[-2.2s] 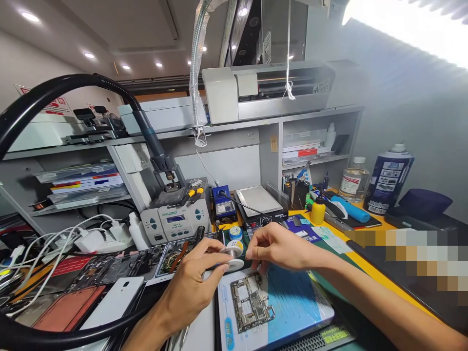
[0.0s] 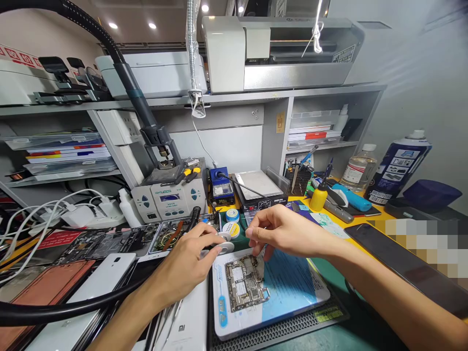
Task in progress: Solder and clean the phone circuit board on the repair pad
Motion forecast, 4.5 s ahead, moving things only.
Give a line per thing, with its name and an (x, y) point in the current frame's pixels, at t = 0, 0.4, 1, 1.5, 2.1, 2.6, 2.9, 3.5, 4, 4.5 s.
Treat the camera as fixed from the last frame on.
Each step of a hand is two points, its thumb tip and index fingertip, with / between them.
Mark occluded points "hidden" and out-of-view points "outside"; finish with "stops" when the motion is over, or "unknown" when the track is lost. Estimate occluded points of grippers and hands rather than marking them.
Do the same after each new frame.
solder wire spool: (224, 243) (224, 243) (223, 243) (228, 237) (227, 233) (221, 237) (219, 244) stops
left hand: (221, 245)/(229, 245) (221, 245)/(228, 246) (218, 244)/(230, 242) (219, 245)/(235, 240) (216, 240)/(227, 233) (216, 241)/(225, 235) (215, 244)/(224, 245) (208, 242)/(216, 239) (191, 247)/(193, 240) unknown
right hand: (245, 237)/(253, 245) (245, 228)/(254, 240) (249, 227)/(252, 237) (249, 236)/(243, 243) (242, 230)/(240, 238) (249, 223)/(249, 232) (248, 222)/(249, 231) (249, 218)/(251, 226) (254, 208)/(259, 223) (252, 212)/(258, 227)

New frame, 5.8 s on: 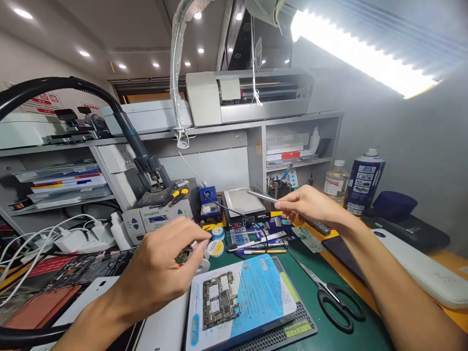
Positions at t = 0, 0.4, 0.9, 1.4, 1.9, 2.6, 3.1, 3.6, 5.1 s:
phone circuit board: (220, 298) (220, 298) (220, 298) (220, 298) (220, 298) (220, 298) (220, 298) (220, 298) (212, 287)
slim metal hand tool: (268, 198) (253, 236) (248, 237) (245, 243) (244, 243) (244, 243) (244, 243) hidden hidden
left hand: (204, 242)/(211, 244) (188, 274)/(192, 273) (187, 289)/(195, 277) (198, 323)/(202, 269) (197, 319)/(200, 264) (200, 319)/(202, 263) (200, 320)/(202, 264) (197, 321)/(205, 263) (197, 303)/(201, 249)
right hand: (272, 206)/(281, 217) (264, 234)/(274, 241) (262, 233)/(270, 240) (267, 231)/(268, 234) (262, 207)/(265, 208) (233, 287)/(210, 291) (233, 291)/(214, 298) (239, 269)/(223, 267) (218, 260)/(213, 250)

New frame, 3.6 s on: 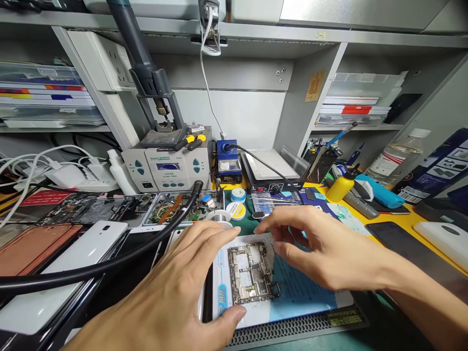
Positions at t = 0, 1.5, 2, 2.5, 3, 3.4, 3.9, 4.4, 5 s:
phone circuit board: (252, 273) (247, 263) (247, 263) (248, 272) (253, 278) (250, 275) (243, 276) (245, 282) (245, 283)
left hand: (226, 296)/(241, 234) (231, 282)/(242, 218) (235, 278)/(248, 232) (241, 283)/(248, 227) (242, 284)/(252, 233) (232, 282)/(249, 242) (226, 280)/(242, 230) (226, 282)/(245, 232) (232, 282)/(246, 231)
right hand: (285, 247)/(260, 240) (265, 235)/(249, 218) (251, 256)/(242, 231) (254, 257)/(242, 235) (261, 266)/(241, 240) (256, 239)/(251, 218) (259, 254)/(249, 257) (262, 256)/(258, 272) (261, 258)/(263, 278)

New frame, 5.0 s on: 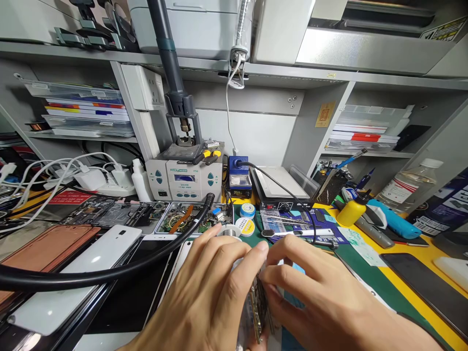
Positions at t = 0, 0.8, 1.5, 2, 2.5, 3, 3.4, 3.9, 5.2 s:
phone circuit board: (257, 304) (260, 294) (256, 292) (256, 291) (256, 289) (256, 289) (254, 287) (271, 289) (272, 291)
left hand: (245, 301)/(264, 249) (227, 284)/(266, 268) (230, 297)/(249, 258) (225, 296)/(247, 261) (236, 293)/(249, 253) (235, 279)/(247, 244) (244, 302)/(259, 251) (254, 307)/(274, 254) (218, 244)/(231, 238)
right hand: (275, 279)/(277, 300) (293, 260)/(289, 261) (273, 294)/(288, 293) (280, 301)/(286, 292) (290, 300)/(293, 291) (287, 298)/(286, 289) (300, 218)/(290, 217) (294, 222)/(285, 219) (292, 206)/(322, 233)

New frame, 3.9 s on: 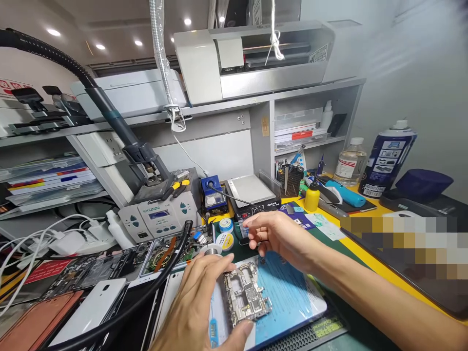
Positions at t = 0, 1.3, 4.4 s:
left hand: (232, 313)/(233, 260) (191, 267)/(202, 258) (159, 272)/(165, 271)
right hand: (249, 227)/(243, 226) (247, 213)/(270, 229) (334, 229)/(336, 234)

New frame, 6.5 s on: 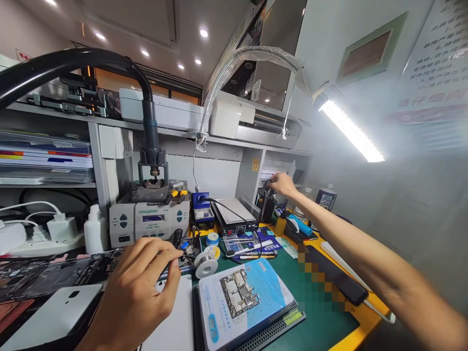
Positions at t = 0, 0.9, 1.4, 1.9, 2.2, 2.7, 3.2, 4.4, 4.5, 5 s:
yellow needle-tip bottle: (280, 225) (280, 225) (280, 225) (280, 225) (280, 225) (280, 225) (282, 217) (271, 227) (270, 226) (252, 242)
right hand: (267, 182)/(269, 178) (265, 196)/(268, 192) (261, 199)/(264, 197) (261, 194)/(265, 191) (263, 191)/(266, 188) (289, 205)/(291, 201) (279, 213)/(280, 212) (267, 218)/(268, 229) (266, 217)/(267, 228) (251, 229)/(254, 240)

